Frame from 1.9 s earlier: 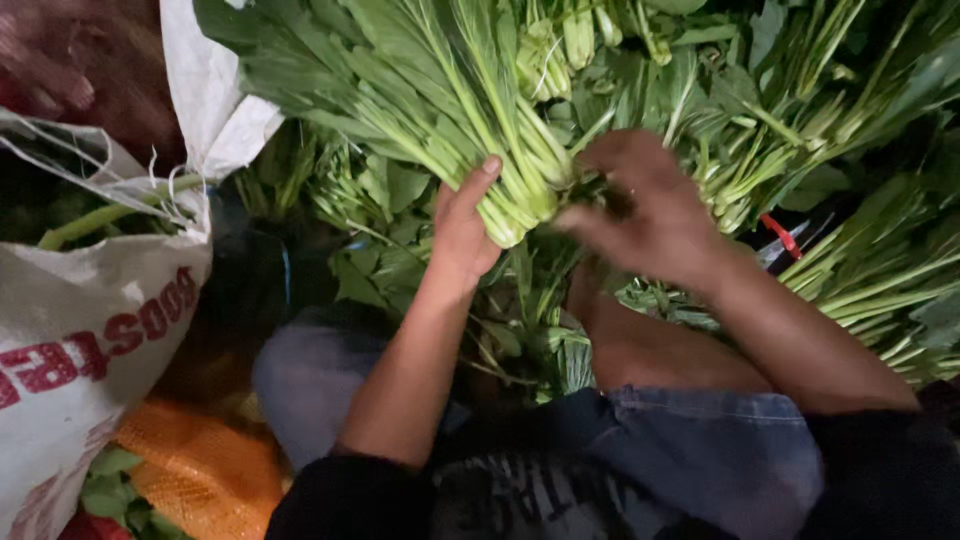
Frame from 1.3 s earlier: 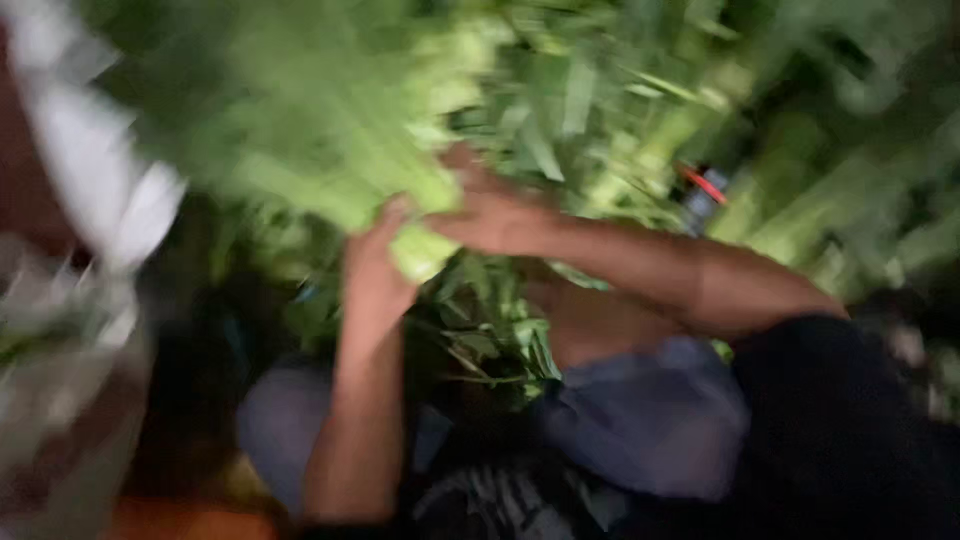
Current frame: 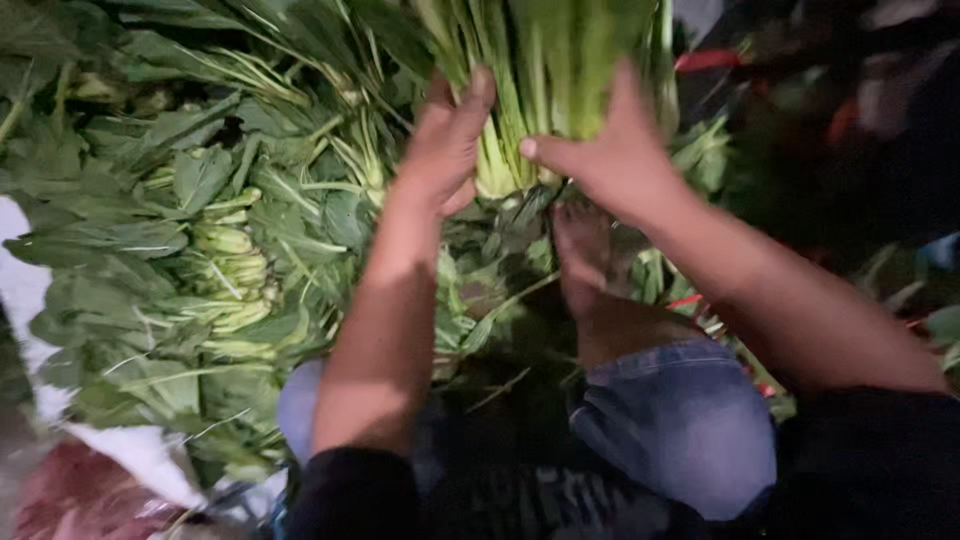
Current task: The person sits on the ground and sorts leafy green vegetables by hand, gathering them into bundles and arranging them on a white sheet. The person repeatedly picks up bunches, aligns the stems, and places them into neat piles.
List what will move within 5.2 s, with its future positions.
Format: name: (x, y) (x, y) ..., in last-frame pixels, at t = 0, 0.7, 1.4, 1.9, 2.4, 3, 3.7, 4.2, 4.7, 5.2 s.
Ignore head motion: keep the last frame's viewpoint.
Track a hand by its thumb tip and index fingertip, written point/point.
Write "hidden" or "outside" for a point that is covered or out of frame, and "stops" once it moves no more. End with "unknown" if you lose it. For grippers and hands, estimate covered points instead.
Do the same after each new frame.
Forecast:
large bundle of leafy greens: (525, 67) (477, 132) (477, 122) (485, 126) (488, 109) (489, 115) (462, 81) stops
left hand: (492, 64)/(446, 49) (441, 145)/(419, 128) (465, 152)/(423, 125) (440, 167)/(417, 146) (483, 156)/(418, 132) (482, 152)/(414, 132) (478, 161)/(411, 136) (460, 306)/(440, 264) (280, 321)/(258, 307) (281, 431)/(264, 425)
right hand: (525, 144)/(620, 36) (501, 177)/(547, 121) (498, 144)/(539, 93) (513, 227)/(530, 175) (504, 227)/(508, 165) (527, 223)/(517, 204) (542, 316)/(531, 290) (548, 242)/(554, 220) (310, 282)/(312, 254) (397, 340)/(392, 324)

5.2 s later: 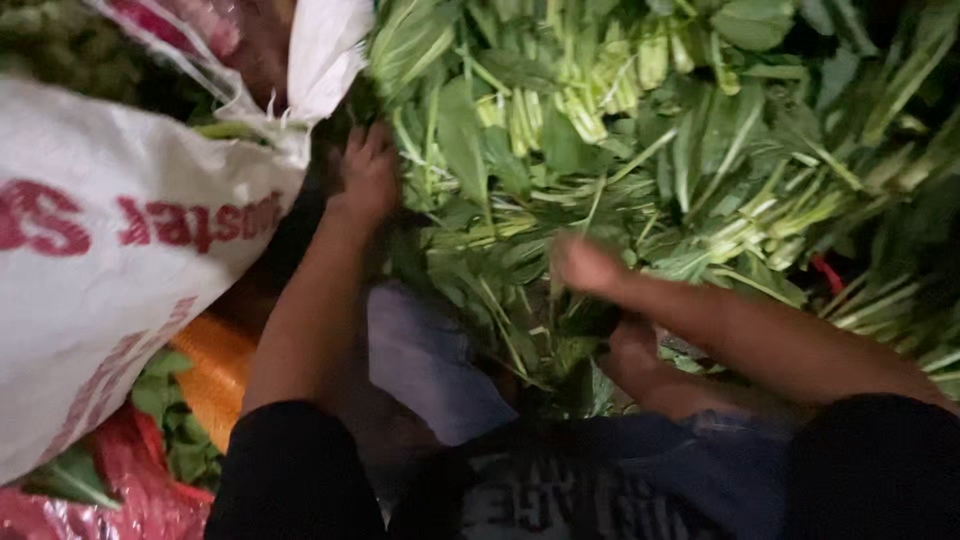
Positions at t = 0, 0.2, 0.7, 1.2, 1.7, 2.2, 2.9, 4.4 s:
bunch of long-stemmed greens: hidden hidden (385, 54) (393, 56) (453, 76) (489, 67) (413, 56) (308, 53)
left hand: (397, 170)/(396, 147) (378, 149)/(371, 113) (292, 54)/(199, 18) (374, 118)/(301, 91) (472, 159)/(411, 116) (571, 240)/(567, 209) (407, 122)/(380, 57) (342, 107)/(361, 101)
right hand: (546, 267)/(556, 252) (542, 331)/(553, 323) (493, 291)/(498, 285) (541, 271)/(536, 249) (536, 235)/(533, 217) (560, 200)/(588, 187) (508, 294)/(499, 269) (583, 119)/(599, 88)

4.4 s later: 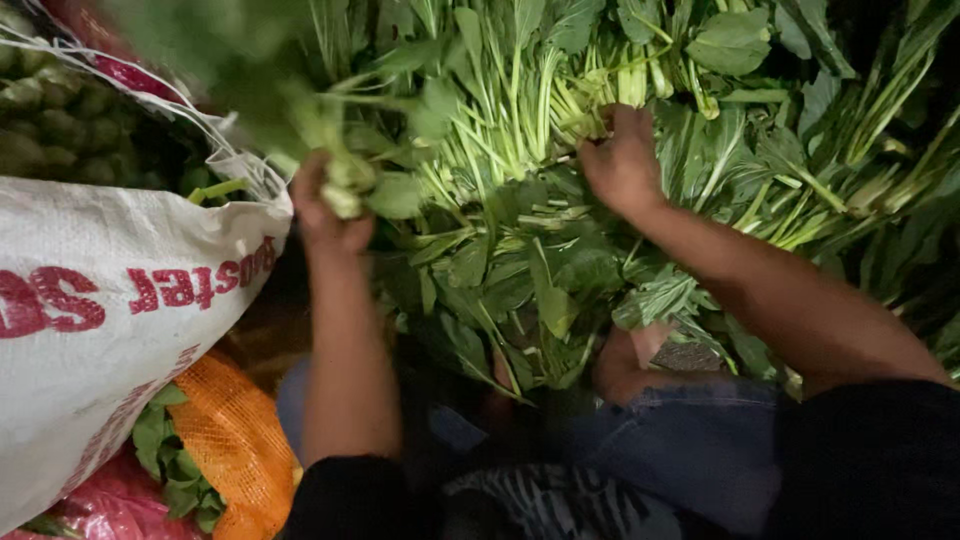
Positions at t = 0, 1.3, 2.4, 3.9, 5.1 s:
bunch of long-stemmed greens: (285, 90) (316, 97) stops
bunch of broad-leaved greens: (607, 75) (599, 48) (781, 207) (620, 194) (536, 162)
left hand: (322, 141)/(342, 132) (395, 201)/(350, 172) (669, 293)/(680, 275) (631, 251)/(645, 249) (564, 250)/(559, 204)
right hand: (565, 145)/(580, 114) (637, 110)/(653, 67) (797, 282)/(811, 244) (644, 270)/(653, 259) (760, 264)/(747, 237)

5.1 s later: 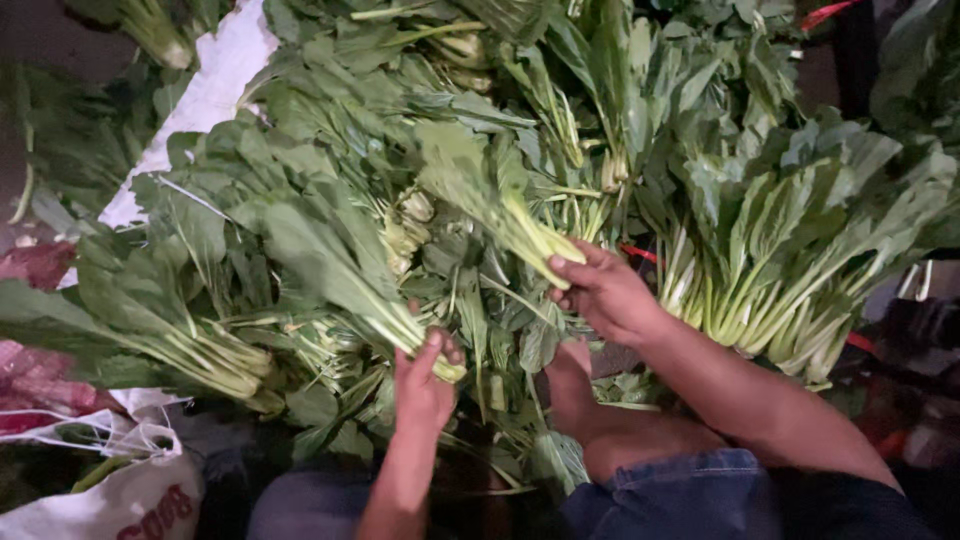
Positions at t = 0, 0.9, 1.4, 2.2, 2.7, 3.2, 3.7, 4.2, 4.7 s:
bunch of broad-leaved greens: (367, 293) (461, 254) (464, 259) (427, 234) (434, 277) (412, 295) (421, 305) (425, 302) (335, 415)
small bunch of slender greens: (612, 120) (612, 120) (612, 120) (612, 120) (624, 129) (711, 154) (547, 233) (543, 233) (535, 352)
left hand: (436, 339)/(416, 308) (497, 297)/(514, 283) (507, 295)/(511, 278) (497, 308)/(480, 276) (484, 311)/(487, 299) (455, 353)/(460, 330) (469, 353)/(471, 330) (470, 350)/(470, 332) (406, 465)/(405, 422)
right hand: (559, 263)/(546, 250) (534, 299)/(520, 293) (519, 312)/(532, 289) (499, 344)/(504, 299) (593, 172)/(646, 130) (741, 169)/(715, 139) (570, 307)/(576, 297) (565, 308)/(569, 285) (617, 321)/(604, 291)

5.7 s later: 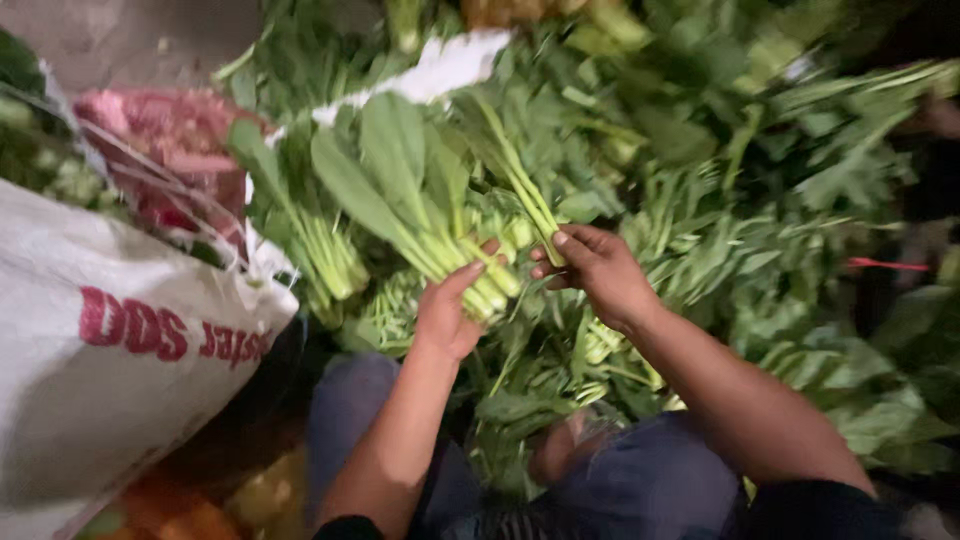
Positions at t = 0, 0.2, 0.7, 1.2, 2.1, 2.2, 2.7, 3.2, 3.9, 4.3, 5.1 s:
bunch of broad-leaved greens: (420, 218) (422, 223) (484, 196) (508, 195) (493, 205) (493, 208) (454, 210) (458, 242) (447, 270) (468, 392) (528, 330)
small bunch of slender greens: (513, 172) (629, 97) (697, 98) (697, 104) (684, 107) (684, 110) (655, 120) (522, 238) (533, 381) hidden hidden
left hand: (477, 269)/(477, 240) (484, 261)/(484, 231) (516, 229)/(526, 215) (535, 213)/(553, 210) (518, 221)/(536, 211) (516, 223)/(532, 207) (513, 246)/(521, 228) (500, 287)/(512, 268) (453, 334)/(470, 319) (526, 484)/(520, 479) (482, 305)/(475, 298)
right hand: (564, 237)/(546, 238) (646, 177)/(623, 180) (665, 195)/(649, 188) (677, 191)/(658, 182) (664, 198)/(649, 192) (665, 197)/(648, 192) (610, 236)/(619, 212) (542, 289)/(540, 273) (558, 402)/(559, 376) (540, 447)/(538, 433) (505, 234)/(523, 224)

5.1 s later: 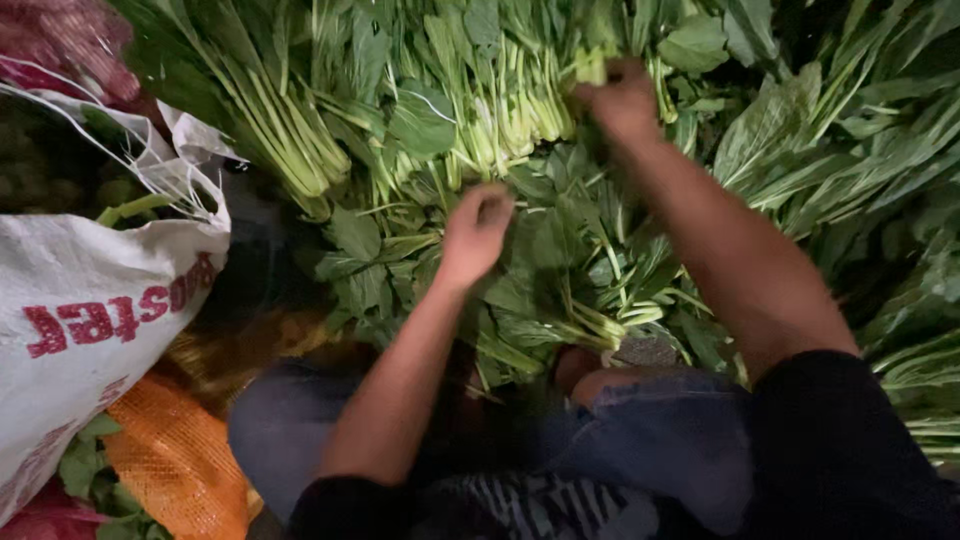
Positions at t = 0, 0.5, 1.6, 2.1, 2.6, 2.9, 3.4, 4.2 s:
bunch of pale-stemmed greens: (588, 45) outside (554, 135) (464, 173) (392, 178) (377, 193) (327, 167) (430, 192)
leafy green plant: (480, 112) (499, 69) (457, 144) (437, 171) (377, 190) (362, 204) (312, 179) (413, 198)
leafy green plant: hidden hidden hidden hidden (618, 87) (618, 87) (618, 87) (690, 63)
left hand: (514, 188)/(507, 174) (512, 108)/(477, 95) (523, 273)/(513, 232) (514, 227)/(527, 214) (486, 241)/(476, 212) (456, 235)/(463, 218) (420, 226)/(420, 212) (497, 244)/(501, 220)
right hand: (563, 70)/(596, 48) (686, 31)/(694, 13) (606, 212)/(593, 193) (558, 274)/(544, 218) (534, 287)/(515, 229) (505, 286)/(504, 239) (530, 327)/(543, 324) (845, 81)/(850, 38)

